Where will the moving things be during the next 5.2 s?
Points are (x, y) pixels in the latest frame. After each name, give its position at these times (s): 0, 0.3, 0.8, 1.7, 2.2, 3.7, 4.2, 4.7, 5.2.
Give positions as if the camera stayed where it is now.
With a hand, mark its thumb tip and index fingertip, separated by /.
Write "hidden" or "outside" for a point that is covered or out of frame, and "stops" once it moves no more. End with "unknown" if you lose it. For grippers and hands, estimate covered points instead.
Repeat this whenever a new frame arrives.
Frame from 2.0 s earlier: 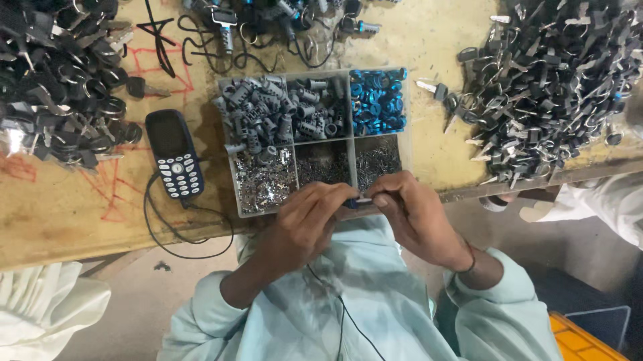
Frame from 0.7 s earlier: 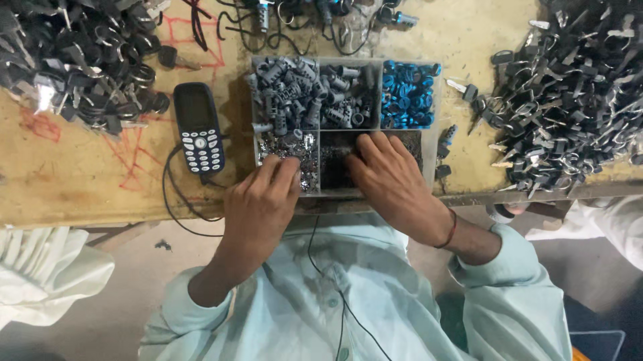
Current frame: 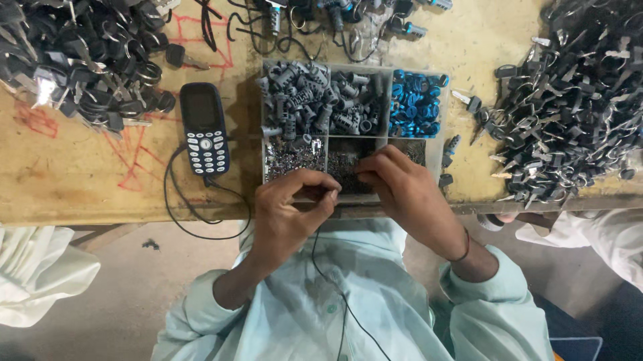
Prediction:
left hand: (335, 191)/(335, 177) (341, 188)/(344, 180) (377, 181)/(386, 167) (385, 177)/(384, 173) (401, 183)/(404, 178) (375, 174)/(368, 173) (386, 191)/(377, 192) (392, 193)/(384, 192) (396, 182)/(390, 179)
right hand: (365, 179)/(363, 167) (364, 181)/(369, 171) (392, 176)/(381, 176) (436, 164)/(443, 155) (413, 192)/(418, 182) (402, 166)/(387, 152) (407, 181)/(398, 169) (426, 190)/(405, 173) (419, 182)/(411, 162)

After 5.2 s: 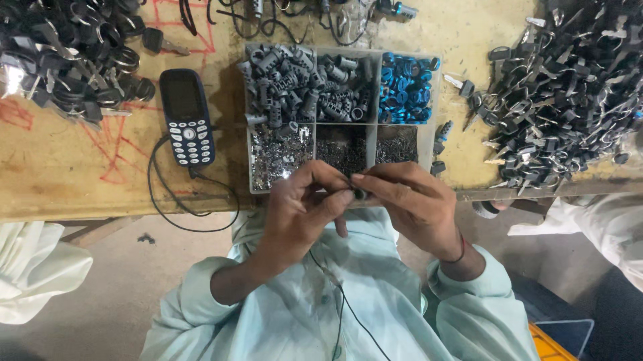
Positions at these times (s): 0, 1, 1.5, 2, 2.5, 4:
black-headed keys on a ring: (438, 158) (438, 158) (438, 158) (438, 158) (440, 160) (389, 259)
grey slotted lock cylinder: (359, 194) (359, 200) (354, 179) (357, 198) (359, 197) (357, 215)
blue lock cap: hidden hidden (413, 140) (366, 195) (367, 195) (364, 226)
left hand: (347, 196)/(343, 192) (352, 204)/(357, 194) (341, 200)/(355, 183) (349, 207)/(364, 181) (360, 198)/(367, 181) (350, 240)/(345, 237)
right hand: (375, 192)/(362, 176) (412, 81)/(414, 73) (415, 146)/(412, 124) (364, 197)/(372, 176) (442, 179)/(449, 161) (415, 312)/(371, 257)

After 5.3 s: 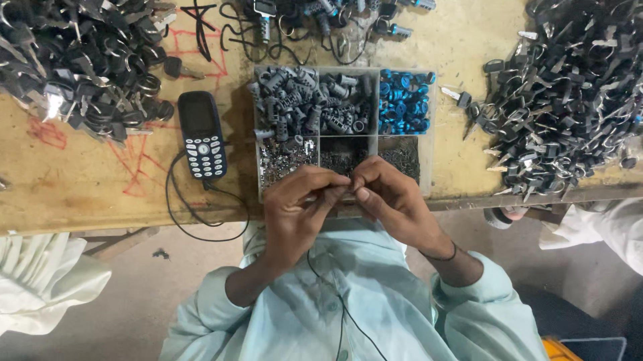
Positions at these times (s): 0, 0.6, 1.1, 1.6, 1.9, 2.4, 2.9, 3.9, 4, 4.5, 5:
left hand: (341, 186)/(343, 177) (349, 200)/(353, 188) (346, 202)/(350, 193) (340, 202)/(343, 189) (343, 198)/(344, 187) (350, 197)/(352, 188) (365, 202)/(367, 196) (367, 209)/(371, 200) (366, 212)/(370, 206) (343, 201)/(346, 198) (344, 203)/(346, 199)
right hand: (362, 191)/(358, 190) (371, 197)/(370, 196) (367, 196)/(368, 192) (356, 197)/(358, 188) (355, 190)/(362, 168) (400, 174)/(407, 164) (380, 209)/(386, 194) (383, 209)/(385, 195) (377, 209)/(375, 201) (344, 132)/(349, 112) (337, 142)/(337, 123)

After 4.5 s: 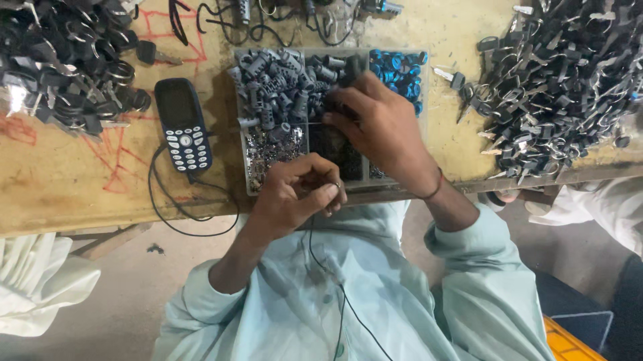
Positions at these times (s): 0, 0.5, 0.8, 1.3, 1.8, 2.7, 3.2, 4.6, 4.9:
grey slotted lock cylinder: hidden hidden hidden (354, 185) (357, 185) (352, 185) (354, 171) (346, 183) (350, 182)
left hand: (334, 190)/(337, 186) (335, 191)/(337, 188) (331, 194)/(334, 188) (345, 198)/(344, 193) (347, 190)/(343, 189) (352, 192)/(352, 175) (348, 176)/(347, 168) (348, 183)/(349, 170) (353, 185)/(356, 171)
right hand: (333, 117)/(337, 96) (326, 128)/(325, 108) (362, 148)/(337, 127) (367, 187)/(350, 174) (379, 193)/(357, 171) (369, 189)/(363, 169) (397, 91)/(406, 83) (457, 91)/(458, 74) (450, 98)/(451, 81)

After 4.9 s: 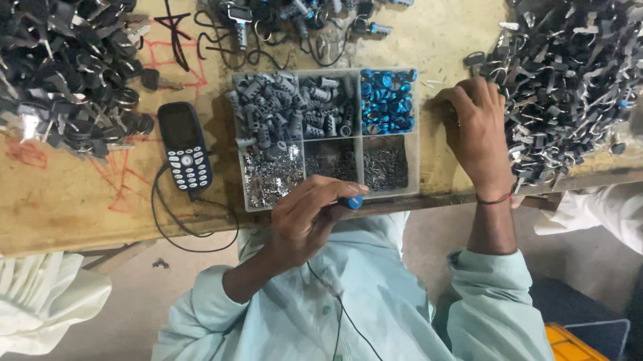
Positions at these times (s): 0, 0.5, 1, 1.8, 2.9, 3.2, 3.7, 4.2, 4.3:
black-headed keys on a ring: (447, 102) (386, 196) (377, 201) (364, 207) (421, 149) (437, 133) stops
grey slotted lock cylinder: (346, 202) (351, 201) hidden hidden (441, 107) stops
blue lock cap: (356, 202) (356, 203) hidden hidden hidden (437, 115) stops
left hand: (349, 204)/(350, 191) (350, 207)/(357, 187) (336, 222)/(345, 200) (349, 218)/(346, 199) (269, 176)/(254, 155) (283, 187)/(278, 180) (284, 193)/(275, 190) (283, 191)/(285, 172) (295, 190)/(295, 174)
right hand: (444, 114)/(443, 99) (382, 206)/(379, 183) (388, 221)/(355, 185) (378, 224)/(354, 173) (450, 154)/(444, 120) (378, 180)/(374, 168) (334, 184)/(337, 171) (336, 189)/(339, 181) (339, 190)/(341, 184)

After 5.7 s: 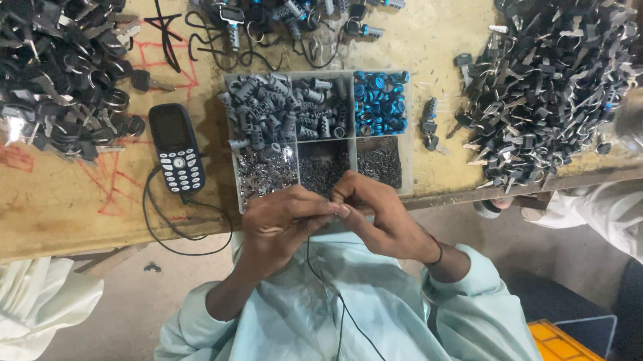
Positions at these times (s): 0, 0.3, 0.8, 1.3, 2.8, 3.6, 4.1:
left hand: (327, 217)/(331, 206) (321, 212)/(326, 203) (319, 220)/(326, 209) (319, 208)/(326, 199) (323, 194)/(322, 185) (325, 193)/(326, 185) (338, 198)/(341, 190)
right hand: (340, 209)/(338, 205) (336, 210)/(336, 207) (338, 214)/(335, 216) (337, 203)/(336, 196) (341, 195)/(341, 179) (386, 169)/(390, 161) (349, 214)/(343, 194)

